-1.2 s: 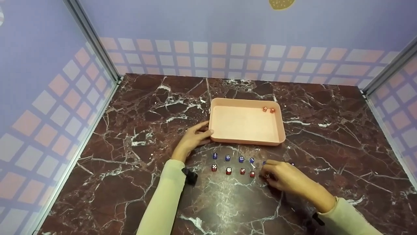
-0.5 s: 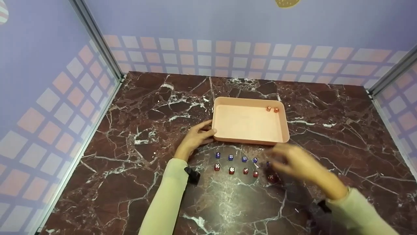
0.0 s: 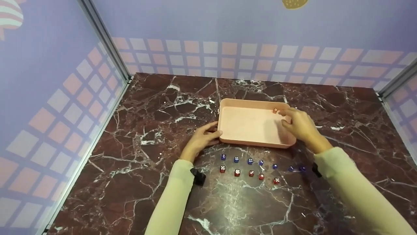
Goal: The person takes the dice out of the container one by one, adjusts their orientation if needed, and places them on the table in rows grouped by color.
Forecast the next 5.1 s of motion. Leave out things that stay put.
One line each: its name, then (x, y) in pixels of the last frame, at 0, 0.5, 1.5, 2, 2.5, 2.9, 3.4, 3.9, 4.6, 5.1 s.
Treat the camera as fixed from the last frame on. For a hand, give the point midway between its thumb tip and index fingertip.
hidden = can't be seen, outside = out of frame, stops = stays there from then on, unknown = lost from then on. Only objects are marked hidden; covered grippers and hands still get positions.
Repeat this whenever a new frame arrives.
red die with white pips: (275, 110) (275, 110) (276, 117) (274, 124) (281, 129) (287, 146) (293, 171) (291, 183) stops
right hand: (279, 115) (274, 111) (274, 118) (273, 122) (279, 127) (284, 144) (290, 168) (287, 182) (283, 164) (282, 128)

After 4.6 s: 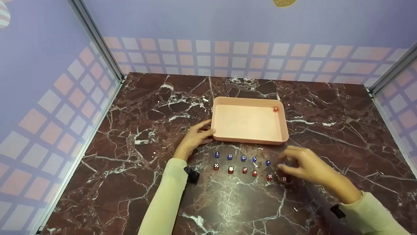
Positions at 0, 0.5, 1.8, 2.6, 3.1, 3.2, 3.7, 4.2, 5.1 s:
red die with white pips: (276, 109) (276, 109) (274, 110) (272, 126) (275, 127) (276, 126) (294, 151) (298, 178) (297, 180)
right hand: (276, 160) (274, 125) (272, 109) (271, 128) (270, 126) (272, 125) (290, 153) (294, 178) (291, 178)

